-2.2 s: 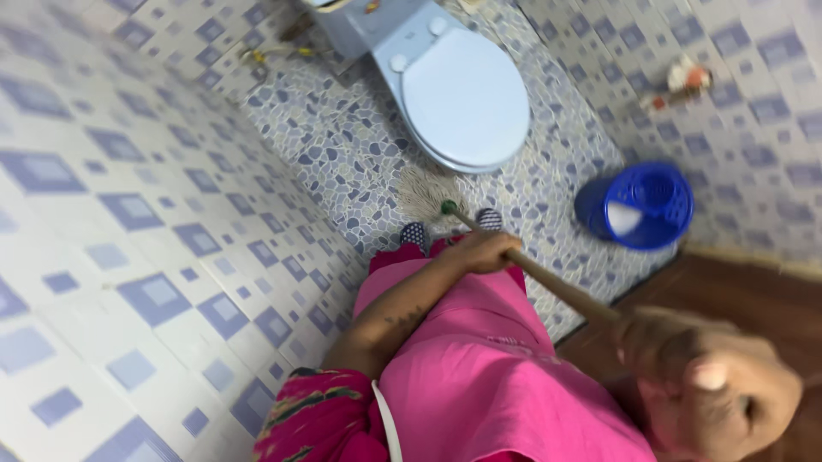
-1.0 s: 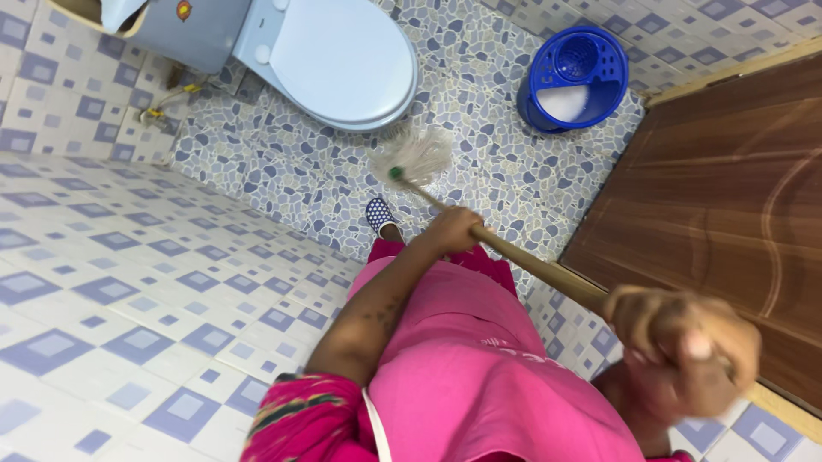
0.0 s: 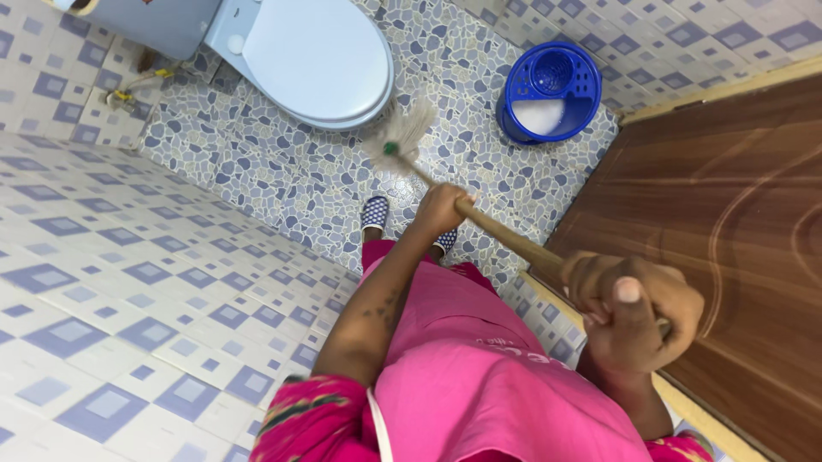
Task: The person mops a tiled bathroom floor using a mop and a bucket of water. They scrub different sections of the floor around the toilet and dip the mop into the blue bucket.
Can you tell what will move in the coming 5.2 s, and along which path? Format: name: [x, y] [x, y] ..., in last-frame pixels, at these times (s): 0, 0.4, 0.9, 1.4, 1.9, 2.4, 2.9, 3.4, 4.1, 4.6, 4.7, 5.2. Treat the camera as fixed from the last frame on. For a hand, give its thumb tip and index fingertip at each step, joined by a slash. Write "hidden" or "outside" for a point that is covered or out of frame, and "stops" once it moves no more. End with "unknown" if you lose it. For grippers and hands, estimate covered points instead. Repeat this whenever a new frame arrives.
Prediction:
string mop with wooden handle: [485, 222] [453, 240] [501, 170] [430, 171] [541, 51] [489, 101] [492, 181] [413, 196] [407, 198] [324, 212] [329, 216] [289, 193]
left hand: [477, 200]/[464, 211] [432, 230]/[428, 244] [500, 151]/[488, 158] [422, 192]/[415, 199] [522, 60]/[510, 76] [449, 124]/[447, 129] [483, 200]/[485, 207] [383, 187]/[381, 196] [417, 206]/[420, 209] [323, 196]/[333, 207] [338, 198]/[350, 213] [326, 197]/[334, 198]
right hand: [631, 283]/[605, 315] [610, 195]/[598, 233] [567, 211]/[571, 238] [558, 34]/[556, 86] outside/[704, 5] outside [476, 45]/[520, 63] [479, 164]/[516, 165] [344, 57]/[392, 72] [300, 199]/[344, 194] [280, 182]/[344, 174] [91, 59]/[190, 77]

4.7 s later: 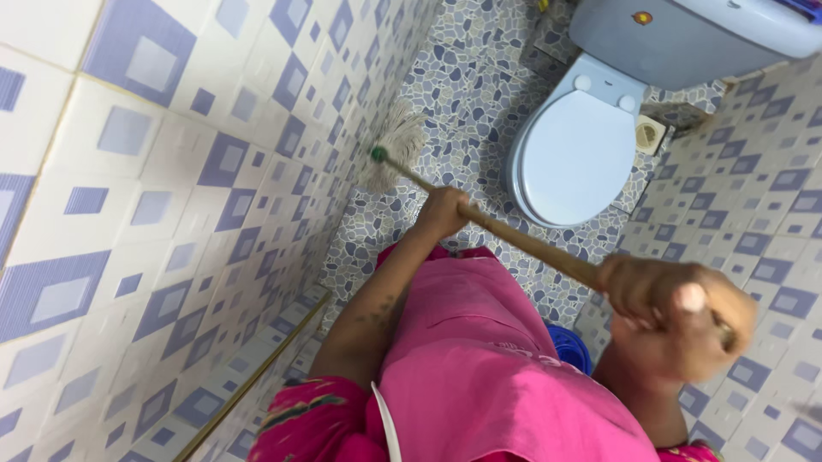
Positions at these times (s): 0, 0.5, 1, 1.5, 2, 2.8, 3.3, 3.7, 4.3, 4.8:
string mop with wooden handle: [503, 231] [518, 188] [573, 66] [571, 73] outside outside [569, 113] [546, 137] [511, 254] [531, 187]
left hand: [478, 207]/[463, 219] [477, 195]/[474, 201] [519, 99]/[512, 101] [519, 125]/[505, 124] [542, 18]/[529, 18] [543, 25]/[521, 23] [521, 156]/[515, 144] [511, 146]/[513, 146] [473, 245]/[485, 243] [510, 168]/[511, 166]
right hand: [691, 299]/[667, 331] [776, 118]/[729, 180] outside outside outside outside [749, 79]/[692, 103] [641, 160]/[586, 185] [588, 376]/[543, 370] [561, 337]/[537, 288]

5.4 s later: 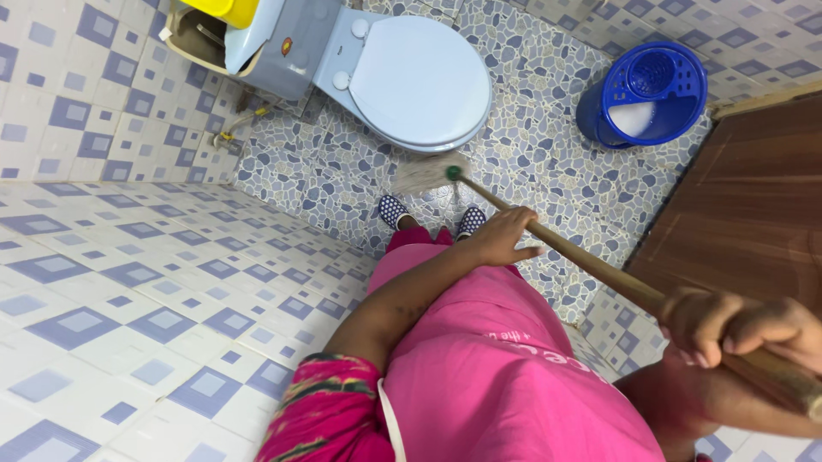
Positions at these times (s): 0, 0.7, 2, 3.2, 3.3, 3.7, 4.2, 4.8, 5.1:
string mop with wooden handle: [572, 252] [391, 199] [319, 169] [349, 147] [374, 159] [420, 175] [399, 201] [490, 232] [491, 251]
left hand: [540, 253]/[532, 225] [379, 191]/[368, 197] [323, 152]/[327, 163] [369, 171]/[374, 178] [395, 181]/[390, 180] [426, 195]/[424, 190] [386, 184]/[390, 199] [476, 228]/[475, 231] [449, 215]/[449, 218]
right hand: outside/[725, 350] [523, 186]/[471, 209] [401, 135]/[378, 174] outside/[324, 31] outside/[351, 29] outside/[422, 68] [444, 189]/[465, 180] [544, 201]/[544, 203] [586, 330]/[618, 320]

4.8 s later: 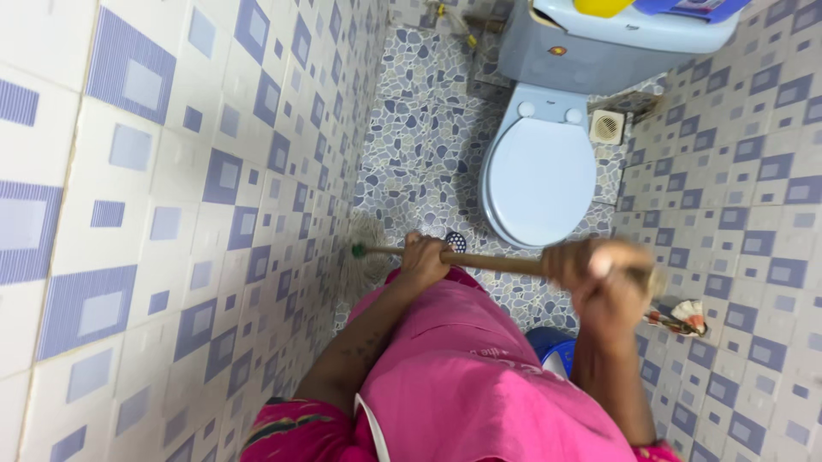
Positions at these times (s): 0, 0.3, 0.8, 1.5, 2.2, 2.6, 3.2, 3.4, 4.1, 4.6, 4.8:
string mop with wooden handle: [483, 262] [463, 269] [543, 409] [486, 441] outside outside outside outside [676, 400] outside outside
left hand: [453, 257]/[448, 257] [456, 230]/[452, 230] [517, 380]/[515, 370] [444, 373]/[439, 372] outside/[526, 458] [489, 400]/[488, 400] [489, 441]/[481, 442] [536, 443]/[526, 440] [566, 408]/[594, 381] [658, 442]/[663, 426] outside
right hand: [617, 267]/[588, 277] [494, 348]/[504, 374] outside outside outside outside outside outside outside outside outside

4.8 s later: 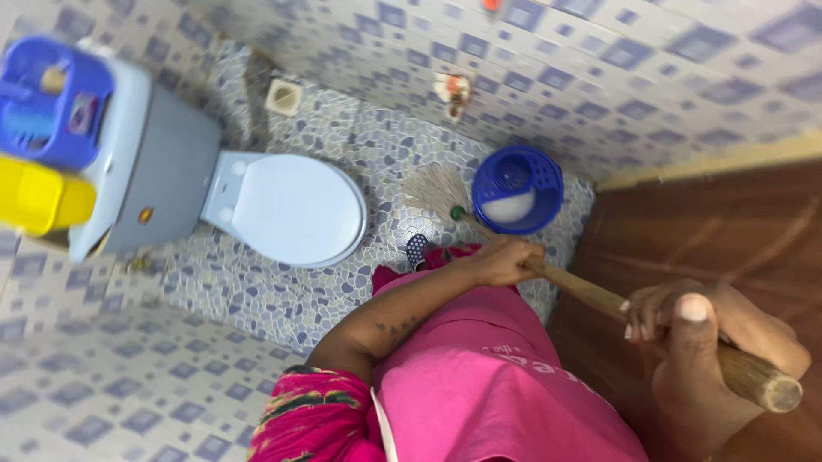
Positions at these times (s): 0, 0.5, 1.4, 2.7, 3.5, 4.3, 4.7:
string mop with wooden handle: [565, 281] [511, 200] [544, 294] [553, 309] [564, 210] [726, 192] [749, 129]
left hand: [540, 274]/[533, 261] [534, 228]/[538, 193] [590, 251]/[570, 289] [644, 268]/[618, 304] [525, 247]/[538, 220] [821, 140]/outside outside/[797, 84]
right hand: [697, 284]/[659, 324] [511, 240]/[527, 224] [521, 296]/[530, 295] [516, 312]/[527, 312] [537, 223]/[548, 233] outside unknown

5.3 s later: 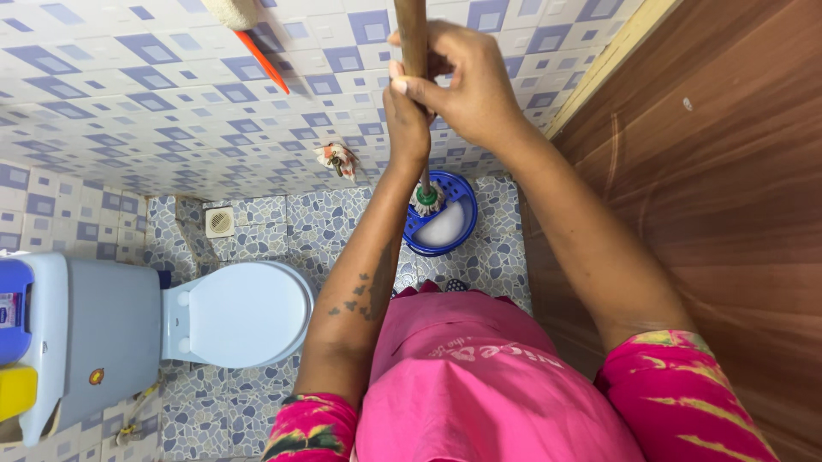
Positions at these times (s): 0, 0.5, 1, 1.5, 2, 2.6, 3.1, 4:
string mop with wooden handle: [417, 96] [414, 80] [434, 78] [427, 78] [429, 82] [433, 68] [440, 64] [454, 69]
left hand: [386, 69]/[430, 90] [380, 76]/[423, 87] [411, 92]/[442, 98] [415, 101]/[431, 105] [431, 114]/[435, 110] [445, 106]/[447, 109] [453, 95]/[442, 87] [457, 103]/[453, 105]
right hand: [394, 79]/[394, 37] [387, 79]/[408, 66] [398, 55]/[413, 76] [394, 72]/[403, 95] [393, 46]/[413, 88] [390, 37]/[415, 76] [405, 33]/[425, 69] [422, 36]/[437, 68]

